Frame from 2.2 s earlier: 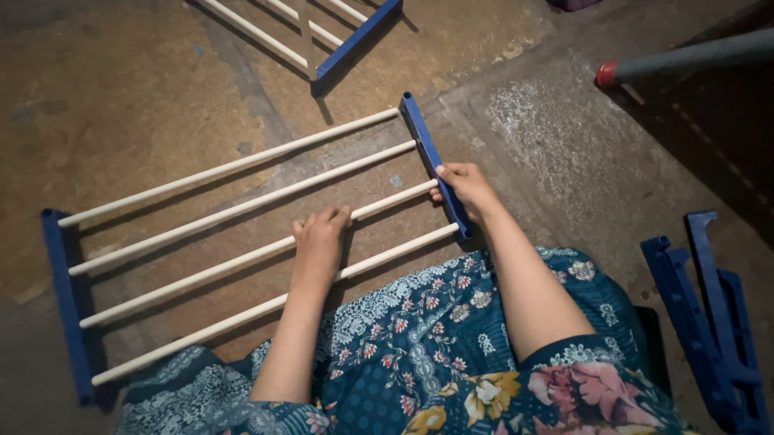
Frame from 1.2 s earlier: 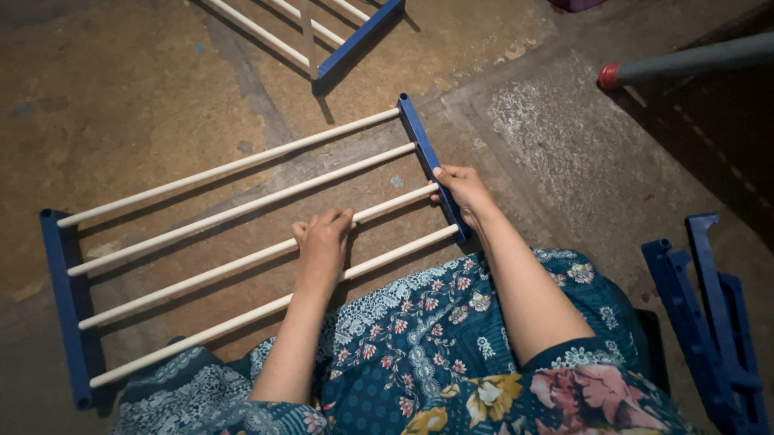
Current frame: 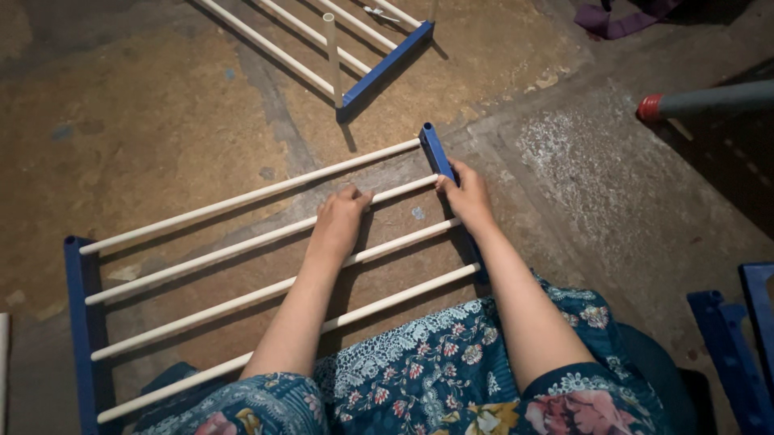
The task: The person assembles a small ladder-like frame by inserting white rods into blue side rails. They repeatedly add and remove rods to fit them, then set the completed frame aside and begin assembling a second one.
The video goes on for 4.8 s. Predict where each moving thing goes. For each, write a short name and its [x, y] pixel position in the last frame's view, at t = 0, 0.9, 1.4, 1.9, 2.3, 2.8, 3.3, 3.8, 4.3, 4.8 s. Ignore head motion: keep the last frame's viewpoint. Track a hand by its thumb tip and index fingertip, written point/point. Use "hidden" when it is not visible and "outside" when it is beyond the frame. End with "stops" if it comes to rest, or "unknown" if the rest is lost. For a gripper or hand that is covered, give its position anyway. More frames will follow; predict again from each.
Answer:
left hand: [361, 208]/[371, 197] [356, 212]/[370, 196] [357, 214]/[371, 198] [360, 213]/[372, 197] [361, 211]/[373, 197] [364, 211]/[373, 199] [365, 213]/[375, 199] [410, 235]/[403, 206] [414, 237]/[405, 234] [415, 237]/[410, 235]
right hand: [441, 178]/[443, 159] [438, 178]/[447, 155] [440, 178]/[447, 157] [437, 174]/[441, 157] [445, 168]/[438, 158] [444, 168]/[437, 158] [442, 169]/[437, 157] [442, 173]/[439, 163] [446, 192]/[444, 195] [445, 193]/[444, 194]

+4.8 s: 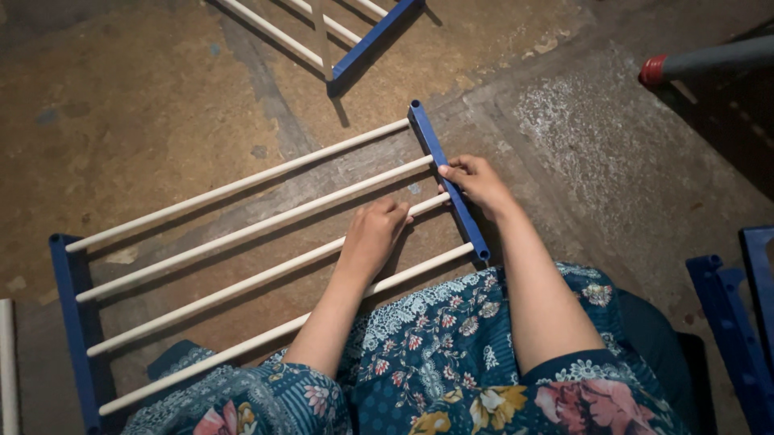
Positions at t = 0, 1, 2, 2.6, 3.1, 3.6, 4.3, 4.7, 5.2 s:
ladder-like frame of white rods and blue rails: [262, 255] [262, 259] [260, 249] [258, 246] [258, 243] [252, 252] [311, 251] [294, 251] [299, 252]
left hand: [411, 216]/[406, 214] [417, 222]/[410, 220] [381, 128]/[375, 127] [387, 122]/[381, 125] [388, 117]/[381, 122] [384, 126]/[375, 129] [103, 190]/[104, 188] [84, 242]/[101, 239] [86, 234]/[99, 239]
right hand: [442, 169]/[441, 170] [443, 167]/[442, 168] [415, 122]/[414, 101] [414, 122]/[412, 101] [412, 123]/[409, 103] [411, 127]/[410, 107] [303, 164]/[286, 133] [220, 202]/[185, 200] [218, 203]/[190, 197]

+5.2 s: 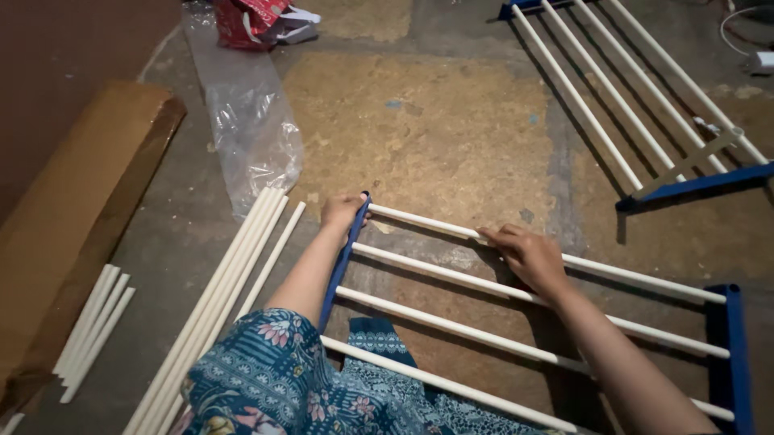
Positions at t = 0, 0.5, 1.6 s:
ladder-like frame of white rods and blue rails: [510, 319] [508, 320] [492, 320]

